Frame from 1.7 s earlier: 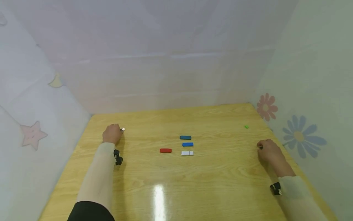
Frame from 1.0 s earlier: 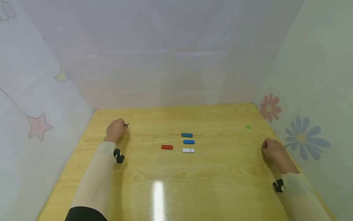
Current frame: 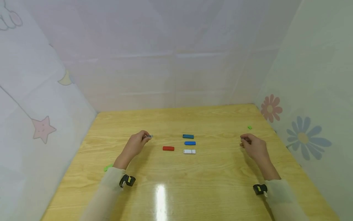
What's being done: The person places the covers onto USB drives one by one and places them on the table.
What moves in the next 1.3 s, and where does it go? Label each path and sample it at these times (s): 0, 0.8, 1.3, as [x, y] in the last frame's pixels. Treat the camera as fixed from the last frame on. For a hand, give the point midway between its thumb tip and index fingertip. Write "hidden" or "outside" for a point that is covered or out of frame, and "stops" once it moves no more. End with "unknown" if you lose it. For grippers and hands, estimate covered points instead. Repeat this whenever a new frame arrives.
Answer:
gray USB drive: [149, 136] [167, 145] [176, 146]
gray USB cap: [242, 138] [221, 140] [211, 140]
left hand: [153, 138] [171, 147] [180, 148]
right hand: [246, 139] [225, 141] [214, 142]

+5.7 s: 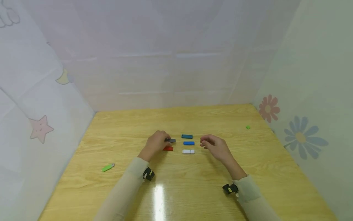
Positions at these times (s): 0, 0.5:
right hand: [205, 141] [218, 142]

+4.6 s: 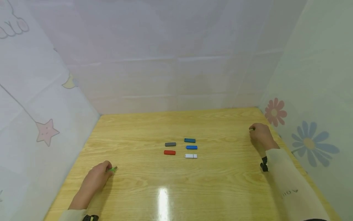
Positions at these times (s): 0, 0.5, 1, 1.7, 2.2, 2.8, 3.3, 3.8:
green USB drive: [112, 170] [115, 166] [124, 161] [137, 156] [145, 155] [155, 152] [164, 151] [171, 149]
green USB cap: [251, 130] [248, 129] [244, 132] [234, 137] [229, 138] [222, 142] [215, 144] [208, 144]
left hand: [115, 173] [119, 169] [127, 164] [141, 158] [150, 157] [160, 154] [169, 153] [176, 151]
right hand: [255, 130] [252, 130] [246, 132] [237, 137] [233, 139] [225, 143] [218, 145] [211, 145]

